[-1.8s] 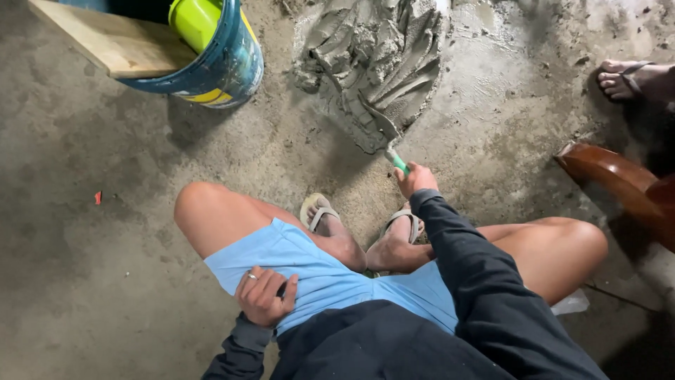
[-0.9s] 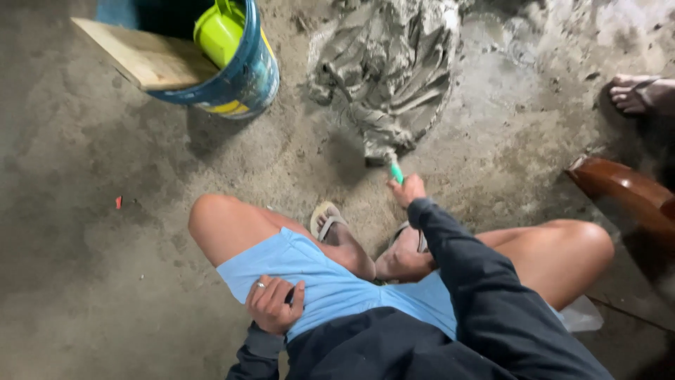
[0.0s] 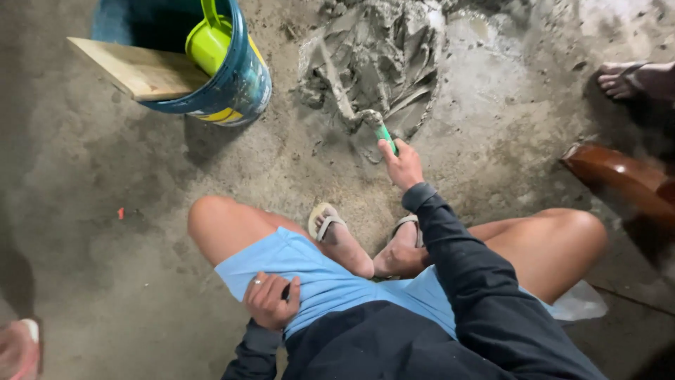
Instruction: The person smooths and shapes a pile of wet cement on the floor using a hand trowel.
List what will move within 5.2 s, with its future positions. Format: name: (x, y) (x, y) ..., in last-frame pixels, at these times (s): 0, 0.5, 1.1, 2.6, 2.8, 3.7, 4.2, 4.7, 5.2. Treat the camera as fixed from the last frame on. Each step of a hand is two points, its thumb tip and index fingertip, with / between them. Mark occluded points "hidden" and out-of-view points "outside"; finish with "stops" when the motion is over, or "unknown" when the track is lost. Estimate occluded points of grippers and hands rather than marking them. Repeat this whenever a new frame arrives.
hand trowel with green handle: (372, 119) (367, 150) (362, 141) (395, 134) (400, 129) (415, 131) (430, 116) (422, 116) (414, 123)
left hand: (293, 277)/(287, 290) (296, 275)/(289, 289) (295, 277)/(289, 290) (307, 270)/(302, 279) (307, 270)/(300, 282) (307, 272)/(300, 282) (303, 276)/(297, 285) (297, 275)/(292, 281) (296, 275)/(289, 286)
right hand: (384, 143)/(389, 158) (384, 167)/(391, 174) (377, 166)/(382, 169) (410, 166)/(420, 170) (412, 170)/(421, 169) (414, 160)/(414, 169) (421, 150)/(426, 162) (420, 150)/(424, 163) (414, 154)/(422, 167)

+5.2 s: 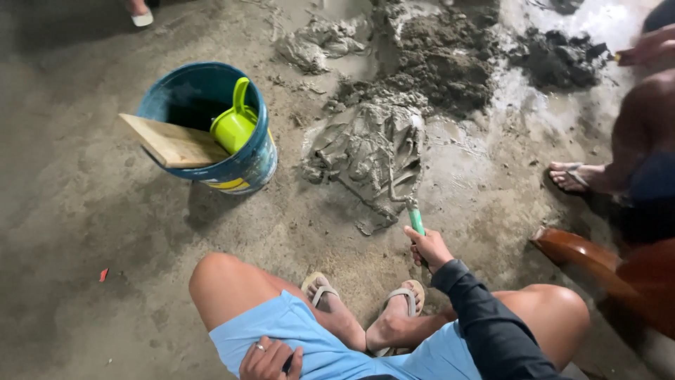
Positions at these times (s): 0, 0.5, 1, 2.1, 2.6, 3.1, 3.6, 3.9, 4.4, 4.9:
hand trowel with green handle: (408, 201) (405, 202) (403, 202) (420, 185) (393, 201) (384, 214) (379, 224) (371, 208) (373, 194) (377, 180)
left hand: (298, 343)/(289, 356) (294, 348)/(288, 354) (290, 351)/(284, 358) (288, 354)/(283, 363) (289, 348)/(282, 360) (290, 348)/(283, 359) (288, 348)/(283, 358) (286, 348)/(279, 359) (289, 349)/(283, 361) (293, 347)/(287, 357)
right hand: (409, 227)/(416, 239) (406, 227)/(410, 240) (404, 227)/(409, 239) (418, 219)/(421, 224) (417, 234)/(414, 226) (408, 256)/(405, 241) (388, 256)/(401, 257) (382, 238)/(390, 238) (388, 215)/(399, 221) (389, 206)/(394, 212)

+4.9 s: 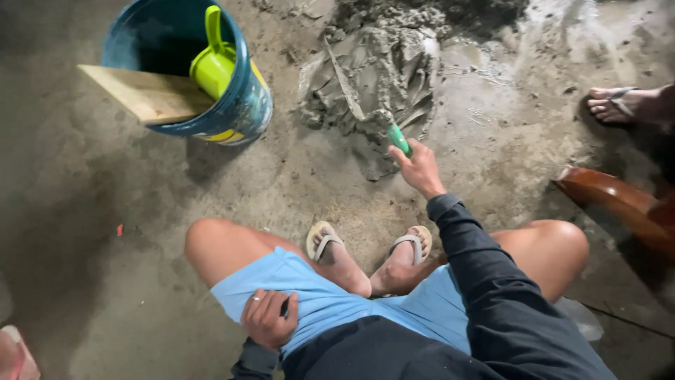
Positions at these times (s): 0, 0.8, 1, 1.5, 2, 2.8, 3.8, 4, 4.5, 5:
hand trowel with green handle: (380, 119) (353, 172) (344, 195) (373, 150) (383, 113) (425, 133) (414, 186) (403, 158) (370, 119) (341, 150)
left hand: (291, 293)/(286, 302) (286, 292)/(282, 302) (284, 292)/(278, 303) (285, 294)/(278, 305) (285, 293)/(279, 303) (285, 289)/(280, 298) (303, 286)/(291, 295) (302, 291)/(293, 299) (294, 294)/(284, 306) (284, 294)/(280, 301)
right hand: (393, 149)/(399, 155) (380, 193)/(389, 181) (368, 213)/(372, 210) (390, 172)/(400, 174) (393, 134)/(387, 148) (444, 150)/(455, 171) (431, 200)/(448, 205) (415, 174)/(432, 179) (383, 137)/(399, 154) (358, 177)/(365, 187)

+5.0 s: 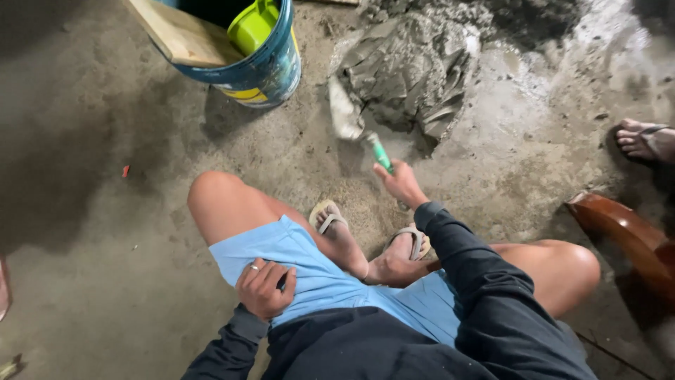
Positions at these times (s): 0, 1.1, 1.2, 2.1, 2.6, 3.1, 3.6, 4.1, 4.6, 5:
hand trowel with green handle: (365, 134) (396, 87) (393, 96) (376, 133) (387, 105) (422, 109) (448, 77) (375, 136) (363, 152) (357, 157)
right hand: (378, 164)/(382, 175) (393, 116)/(390, 121) (394, 123)/(393, 134) (374, 157)/(390, 163) (391, 144)/(406, 156) (422, 126)/(413, 151) (407, 108)/(408, 128) (379, 171)/(384, 184) (371, 194)/(380, 199) (371, 197)/(381, 203)

